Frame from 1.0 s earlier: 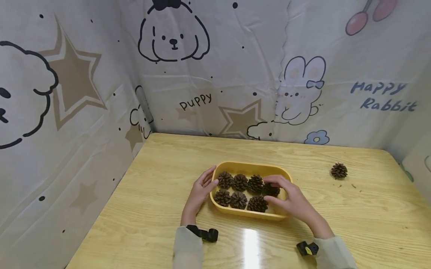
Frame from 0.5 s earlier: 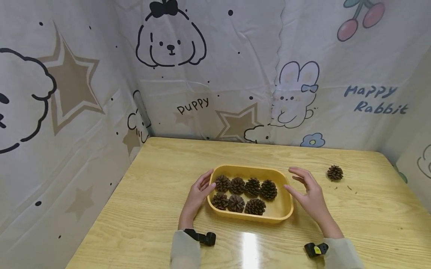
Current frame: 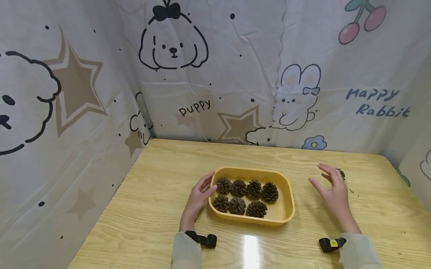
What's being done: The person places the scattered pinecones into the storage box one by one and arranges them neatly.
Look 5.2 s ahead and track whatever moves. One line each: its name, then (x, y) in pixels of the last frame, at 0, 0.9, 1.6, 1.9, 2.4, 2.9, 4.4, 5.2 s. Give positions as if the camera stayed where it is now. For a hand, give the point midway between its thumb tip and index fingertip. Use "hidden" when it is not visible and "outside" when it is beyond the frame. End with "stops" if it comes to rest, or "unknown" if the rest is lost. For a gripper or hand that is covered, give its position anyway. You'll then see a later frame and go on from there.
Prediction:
brown pinecone: (340, 175) (337, 177) (338, 177) (338, 177) (332, 174) (318, 175) (280, 199) (274, 207)
right hand: (311, 171) (336, 171) (335, 172) (334, 172) (328, 170) (316, 173) (279, 198) (271, 207)

